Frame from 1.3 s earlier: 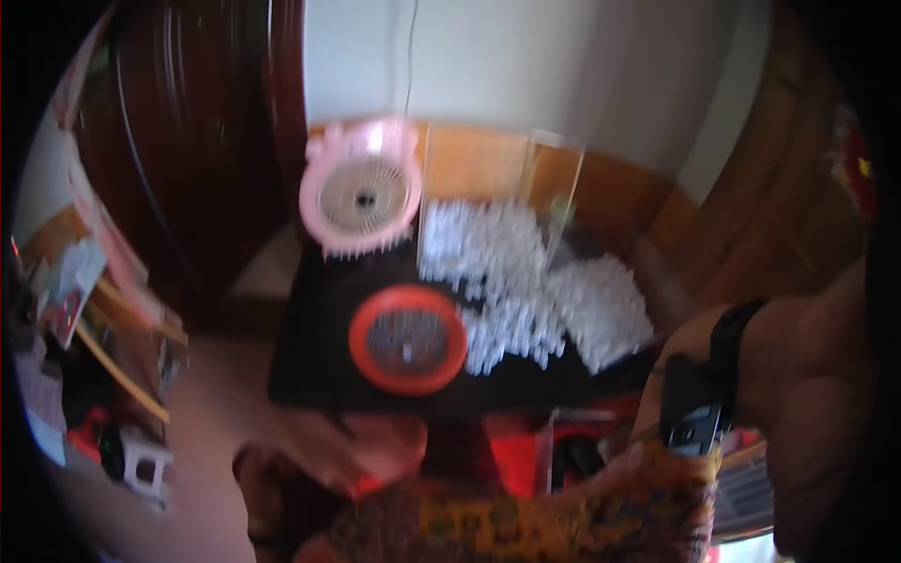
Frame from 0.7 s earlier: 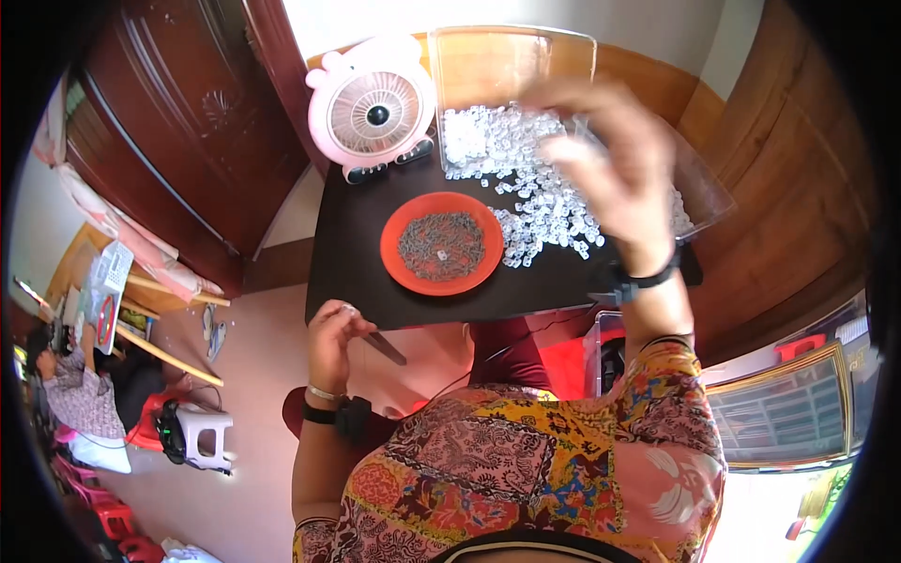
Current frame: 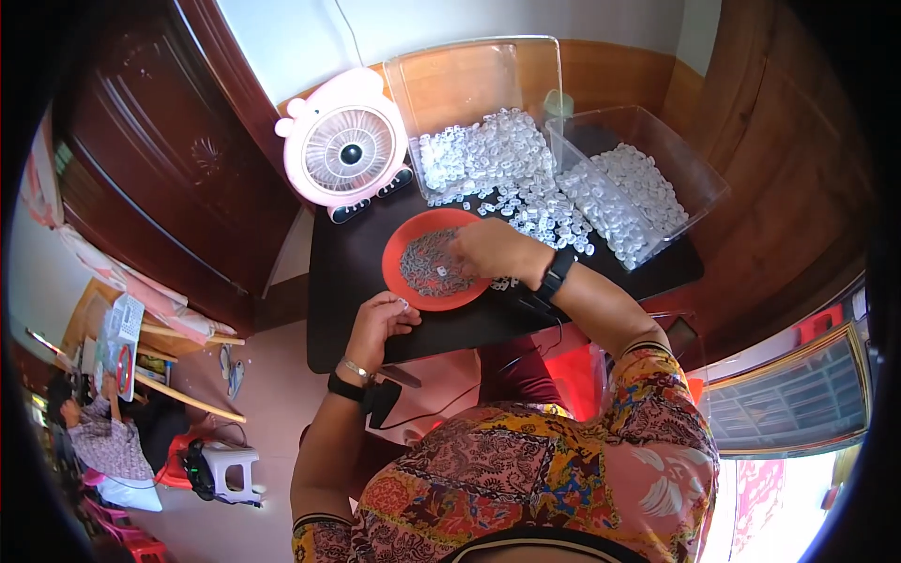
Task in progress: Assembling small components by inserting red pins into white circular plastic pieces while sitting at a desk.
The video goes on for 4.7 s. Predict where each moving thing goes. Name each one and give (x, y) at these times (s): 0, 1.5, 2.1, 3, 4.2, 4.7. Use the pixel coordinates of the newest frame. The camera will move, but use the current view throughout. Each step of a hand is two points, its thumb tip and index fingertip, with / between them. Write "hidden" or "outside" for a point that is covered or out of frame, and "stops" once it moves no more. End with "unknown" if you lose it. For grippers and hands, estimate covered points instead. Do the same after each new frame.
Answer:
white plastic piece: (403, 303) (401, 224) (420, 238) (412, 232) (416, 236) (408, 229)
left hand: (399, 301)/(405, 307) (400, 224)/(404, 232) (418, 240)/(417, 243) (411, 232)/(413, 237) (415, 235)/(414, 245) (407, 228)/(409, 238)
right hand: (466, 273)/(463, 260) (438, 251)/(443, 245) (434, 243)/(438, 240) (420, 216)/(431, 228) (420, 233)/(424, 232) (496, 205)/(502, 202)

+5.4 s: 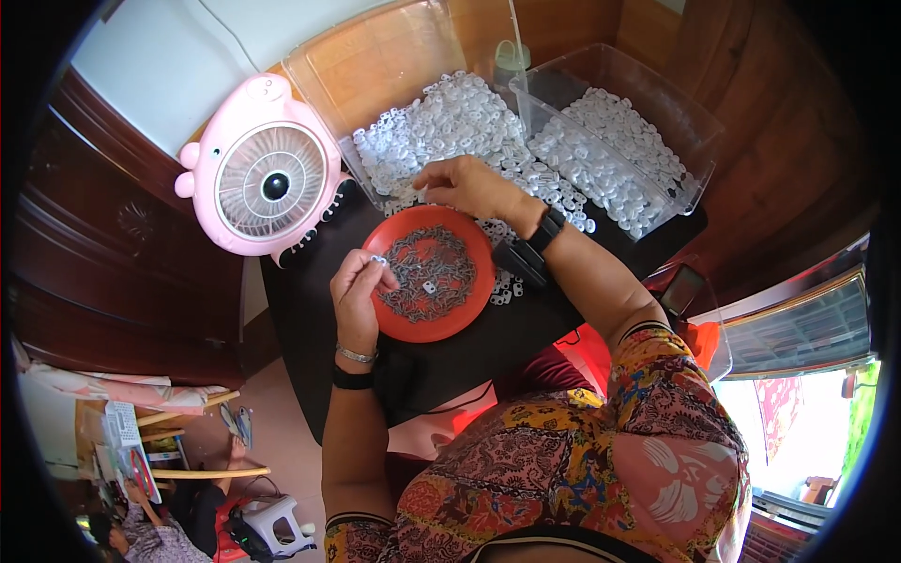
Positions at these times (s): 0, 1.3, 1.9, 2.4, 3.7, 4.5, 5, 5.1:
white plastic piece: (421, 193) (381, 245) (379, 252) (380, 256) (379, 261) hidden hidden hidden
right hand: (428, 202)/(419, 194) (388, 243)/(380, 241) (389, 258)/(379, 253) (392, 272)/(382, 256) (391, 269)/(385, 254) (469, 193)/(461, 190) (450, 204)/(446, 196) (440, 229)/(434, 220)

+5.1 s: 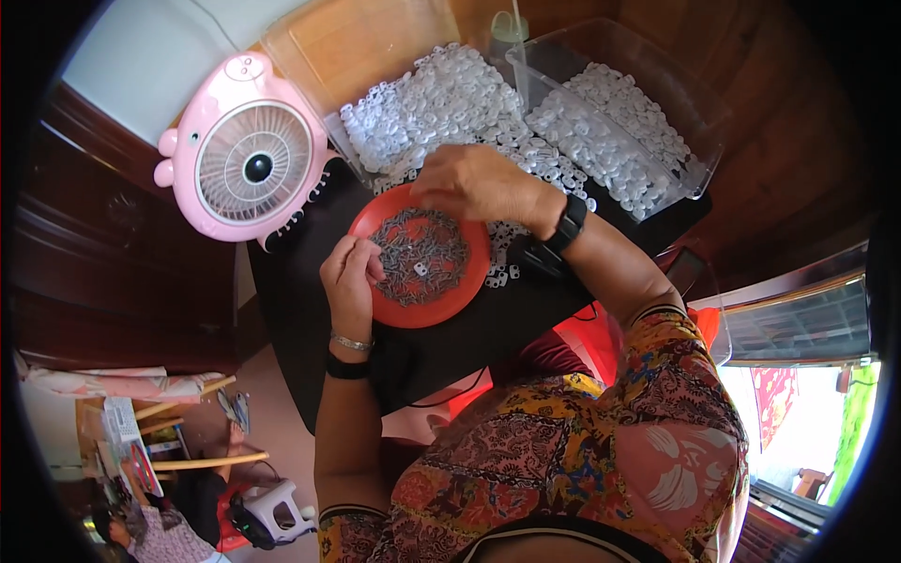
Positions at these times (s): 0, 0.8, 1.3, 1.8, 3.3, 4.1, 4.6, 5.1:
white plastic piece: (421, 269) (401, 249) (389, 248) (387, 248) (407, 258) (411, 259) (388, 252) (382, 251)
left hand: (364, 240)/(377, 253) (387, 246)/(394, 253) (389, 250)/(392, 261) (385, 250)/(388, 261) (407, 263)/(406, 266) (408, 264)/(405, 263) (383, 254)/(394, 256) (384, 253)/(392, 257)
right hand: (434, 208)/(427, 198) (413, 246)/(409, 239) (423, 250)/(415, 237) (419, 241)/(415, 235) (400, 244)/(411, 244) (406, 243)/(410, 240) (404, 250)/(408, 247) (407, 238)/(411, 237)

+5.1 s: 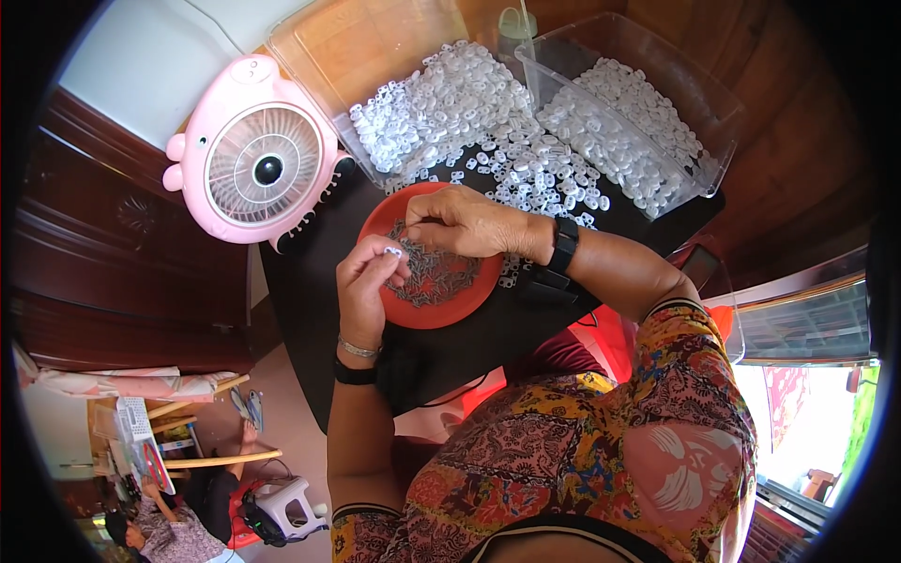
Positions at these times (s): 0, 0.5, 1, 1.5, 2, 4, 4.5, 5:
white plastic piece: hidden hidden hidden hidden hidden (424, 195) (400, 236) (405, 228)
right hand: (417, 238)/(421, 237) (416, 245)/(418, 240) (417, 242)/(421, 239) (418, 246)/(419, 239) (418, 248)/(419, 243) (426, 193)/(414, 188) (410, 237)/(399, 233) (411, 227)/(400, 224)

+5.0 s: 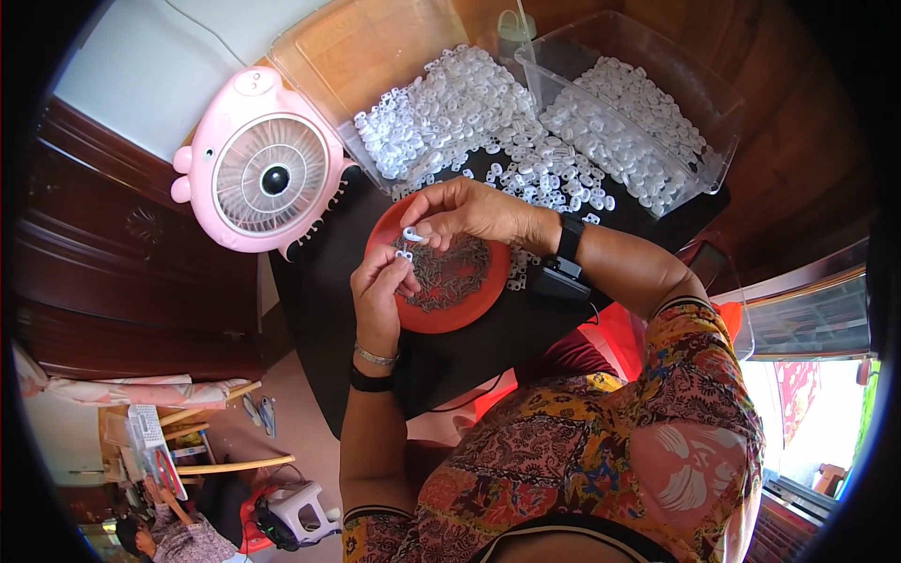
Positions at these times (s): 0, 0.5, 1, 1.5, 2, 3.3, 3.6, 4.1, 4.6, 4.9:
white plastic piece: (412, 234) (411, 241) (406, 249) (409, 251) (415, 254) hidden hidden hidden hidden hidden
white plastic piece: hidden hidden hidden hidden hidden hidden hidden hidden (434, 206) (413, 252)
left hand: (400, 259)/(407, 270) (406, 261)/(411, 272) (408, 259)/(412, 275) (403, 254)/(418, 256) (403, 255)/(420, 262) (390, 250)/(408, 263) (388, 251)/(404, 264) (392, 250)/(409, 262) (403, 252)/(415, 259) (416, 254)/(424, 263)
right hand: (418, 233)/(407, 230) (416, 241)/(407, 237) (419, 255)/(407, 246) (422, 268)/(408, 251) (426, 273)/(407, 252) (485, 117)/(480, 100) (467, 262)/(459, 248) (470, 175)/(465, 169) (437, 204)/(430, 199) (422, 252)/(418, 248)

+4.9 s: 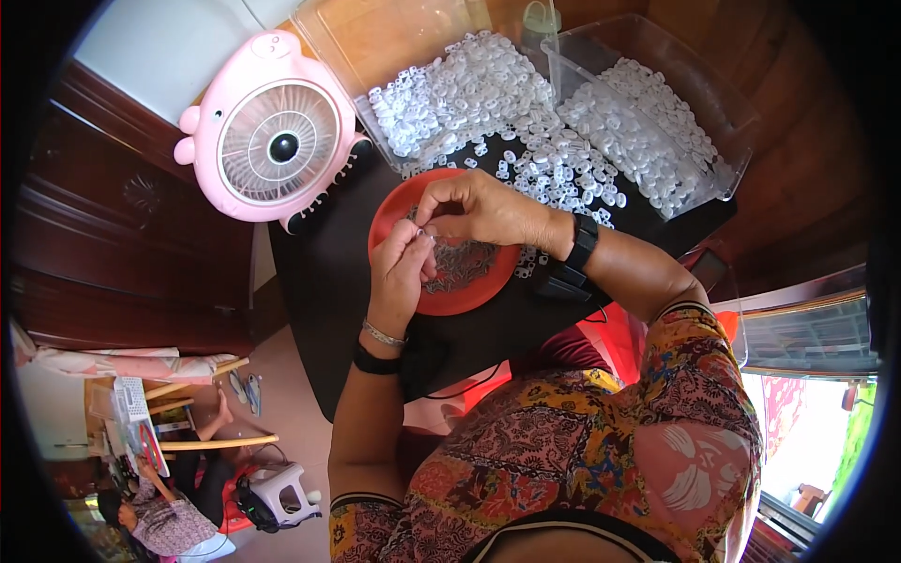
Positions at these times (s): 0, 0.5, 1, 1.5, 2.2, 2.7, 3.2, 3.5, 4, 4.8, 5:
white plastic piece: (421, 232) (403, 232) (401, 230) (398, 229) (424, 234) (425, 238) (426, 237) (426, 241) (413, 234) stops
left hand: (425, 235)/(431, 245) (401, 236)/(408, 247) (396, 233)/(406, 244) (394, 232)/(405, 244) (423, 238)/(427, 249) (424, 241)/(429, 251) (426, 241)/(429, 252) (424, 243)/(428, 255) (412, 237)/(417, 249) stops
right hand: (431, 233)/(427, 228) (459, 266)/(457, 252) (456, 254)/(453, 243) (454, 267)/(448, 257) (421, 216)/(436, 226) (422, 226)/(435, 229) (424, 230)/(434, 226) (421, 235)/(434, 231) (441, 185)/(445, 180) (503, 167)/(498, 165) (481, 160)/(476, 151)

